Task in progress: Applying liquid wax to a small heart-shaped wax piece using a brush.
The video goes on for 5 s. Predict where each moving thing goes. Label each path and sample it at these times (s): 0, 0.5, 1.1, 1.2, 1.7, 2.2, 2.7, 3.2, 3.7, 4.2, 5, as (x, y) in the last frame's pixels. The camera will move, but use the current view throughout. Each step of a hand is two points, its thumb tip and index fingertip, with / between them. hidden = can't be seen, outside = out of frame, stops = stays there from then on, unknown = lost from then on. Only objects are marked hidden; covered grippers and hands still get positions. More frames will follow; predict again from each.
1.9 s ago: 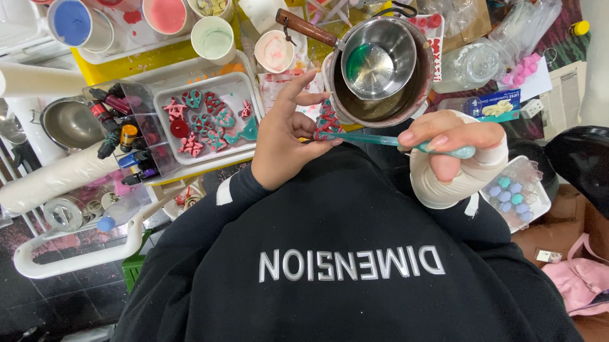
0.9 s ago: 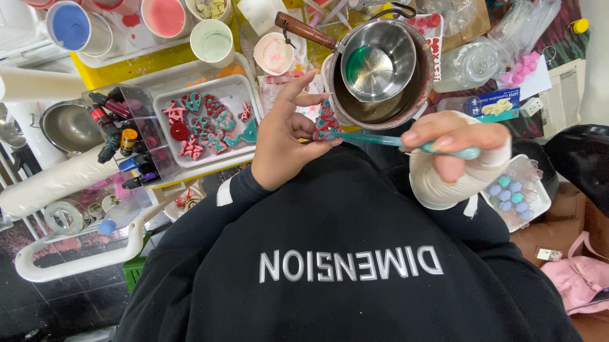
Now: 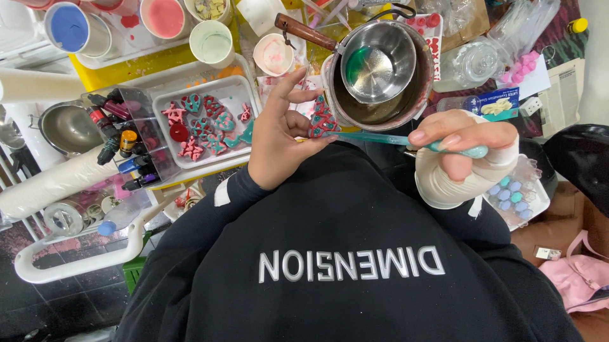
teal plastic dropper: (407, 142) (407, 142) (407, 142) (407, 142) (409, 142) (445, 136) (462, 80) (416, 75) (405, 85) (397, 83) (393, 84)
red and teal tree-shaped wax piece: (323, 120) (323, 120) (324, 120) (324, 120) (324, 121) (321, 122) (316, 125) (315, 131) (307, 136) (238, 140) (222, 104)
left hand: (331, 139)/(299, 69) (329, 141)/(299, 69) (331, 141)/(301, 70) (331, 141)/(301, 70) (332, 141)/(301, 71) (328, 140)/(300, 71) (326, 141)/(297, 75) (324, 148)/(296, 87) (316, 151)/(296, 91) (257, 150)/(228, 112) (234, 113)/(214, 82)
right hand: (456, 174)/(454, 140) (454, 173)/(454, 140) (455, 173)/(454, 140) (457, 172)/(455, 138) (457, 172)/(458, 140) (505, 168)/(506, 133) (510, 87)/(526, 73) (444, 73)/(448, 63) (429, 90)/(433, 74) (426, 81)/(432, 72) (422, 89)/(426, 75)

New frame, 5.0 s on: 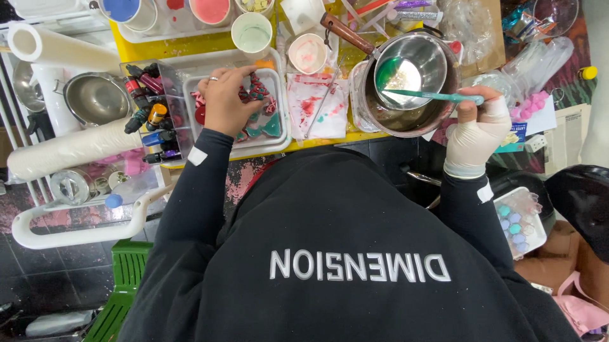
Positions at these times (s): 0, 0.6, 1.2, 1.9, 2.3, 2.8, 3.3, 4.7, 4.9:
teal plastic dropper: (433, 96) (433, 98) (432, 98) (433, 99) (436, 99) (440, 102) (441, 106) (452, 100) (454, 99)
left hand: (268, 102)/(255, 68) (264, 105)/(253, 73) (265, 106)/(257, 74) (266, 110)/(259, 79) (265, 111)/(255, 70) (350, 120)/(336, 98) (400, 90)/(399, 85) (401, 97)/(392, 88) (398, 100)/(387, 90)
right hand: (463, 103)/(465, 92) (465, 105)/(467, 96) (465, 108)/(467, 96) (464, 110)/(466, 97) (468, 108)/(471, 97) (468, 112)/(469, 99) (466, 115)/(469, 102) (480, 110)/(480, 97) (481, 111)/(482, 98)

